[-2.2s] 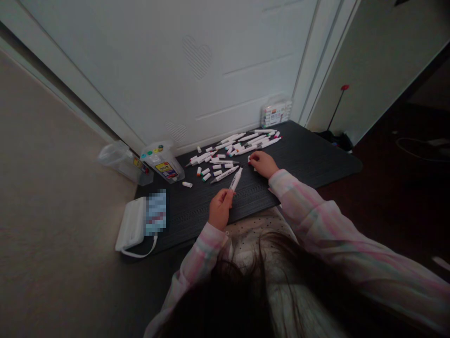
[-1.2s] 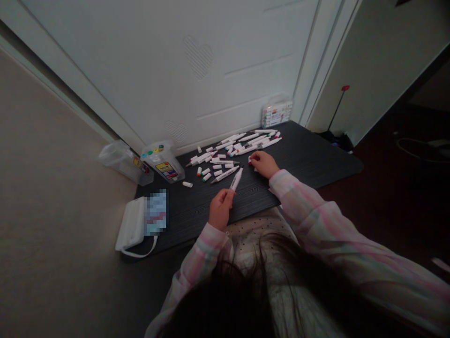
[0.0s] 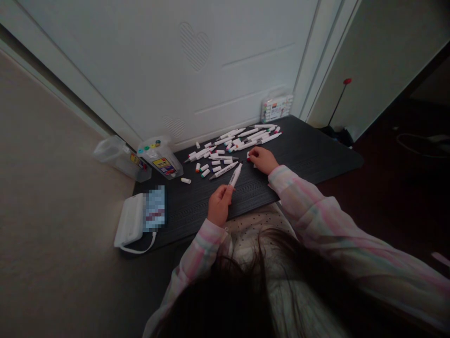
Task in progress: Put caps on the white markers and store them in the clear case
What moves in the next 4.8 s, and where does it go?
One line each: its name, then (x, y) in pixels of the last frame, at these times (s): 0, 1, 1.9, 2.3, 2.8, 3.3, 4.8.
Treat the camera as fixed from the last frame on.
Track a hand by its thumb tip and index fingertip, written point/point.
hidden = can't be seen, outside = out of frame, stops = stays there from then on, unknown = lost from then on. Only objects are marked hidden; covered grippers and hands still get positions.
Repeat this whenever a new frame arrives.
white marker: (233, 180) (233, 180) (220, 177) (227, 185) (230, 171) (236, 165) (214, 161)
left hand: (230, 186)/(235, 192) (230, 186)/(235, 192) (219, 184)/(221, 182) (230, 187)/(226, 180) (225, 185)/(223, 182) (223, 185)/(225, 184) (231, 162)/(226, 170)
right hand: (250, 157)/(248, 156) (247, 162)/(247, 153) (248, 156)/(244, 149) (227, 179)/(217, 172) (235, 164)/(228, 155) (237, 162)/(231, 155) (244, 145)/(242, 145)

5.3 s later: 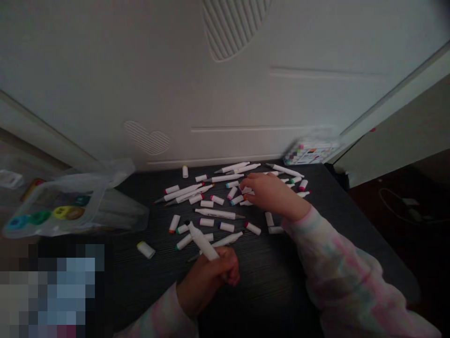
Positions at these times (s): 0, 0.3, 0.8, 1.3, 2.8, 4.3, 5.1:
white cap with purple end: (247, 191) (246, 192) (244, 185) (255, 204) (241, 195) stops
white cap with orange end: hidden hidden hidden (256, 216) (248, 198) stops
right hand: (247, 193)/(242, 191) (246, 193)/(239, 189) (243, 190)/(238, 188) (248, 225)/(239, 212) (249, 185)/(247, 183) (248, 184)/(248, 181) (263, 183)/(262, 182)

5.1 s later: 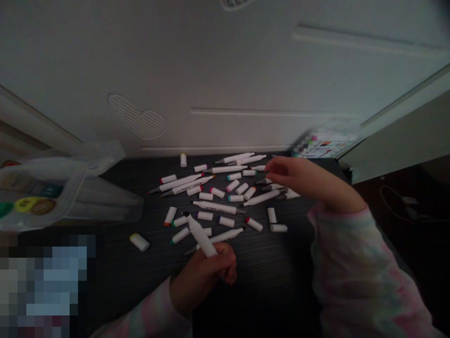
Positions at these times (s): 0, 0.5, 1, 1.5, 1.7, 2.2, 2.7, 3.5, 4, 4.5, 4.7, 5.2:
white cap with green end: (302, 175) (302, 175) (300, 172) (296, 171) (293, 171) (287, 169) (282, 171) (262, 176) (262, 176) hidden hidden hidden
white cap with pink end: (310, 180) (310, 180) (306, 177) (302, 173) (300, 171) (290, 176) (285, 178) (272, 174) hidden hidden hidden hidden
right hand: (269, 176)/(267, 175) (311, 173)/(307, 171) (298, 175)/(296, 178) (296, 171)/(296, 172) (295, 165)/(293, 166) (287, 163)/(280, 167) (282, 165)/(277, 169) (281, 164)/(275, 165) (273, 167)/(269, 171) (255, 193)/(239, 187) (253, 194)/(238, 187) (249, 194)/(238, 188)

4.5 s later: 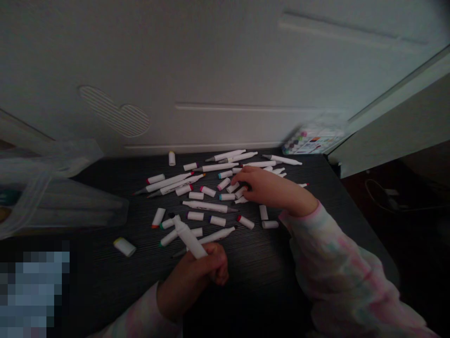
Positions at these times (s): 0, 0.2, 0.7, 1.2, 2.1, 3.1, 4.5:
right hand: (246, 191)/(230, 186) (244, 192)/(229, 186) (240, 192)/(229, 186) (241, 192)/(231, 187) (235, 193)/(233, 188) (236, 190)/(227, 186) (231, 184)/(228, 180)

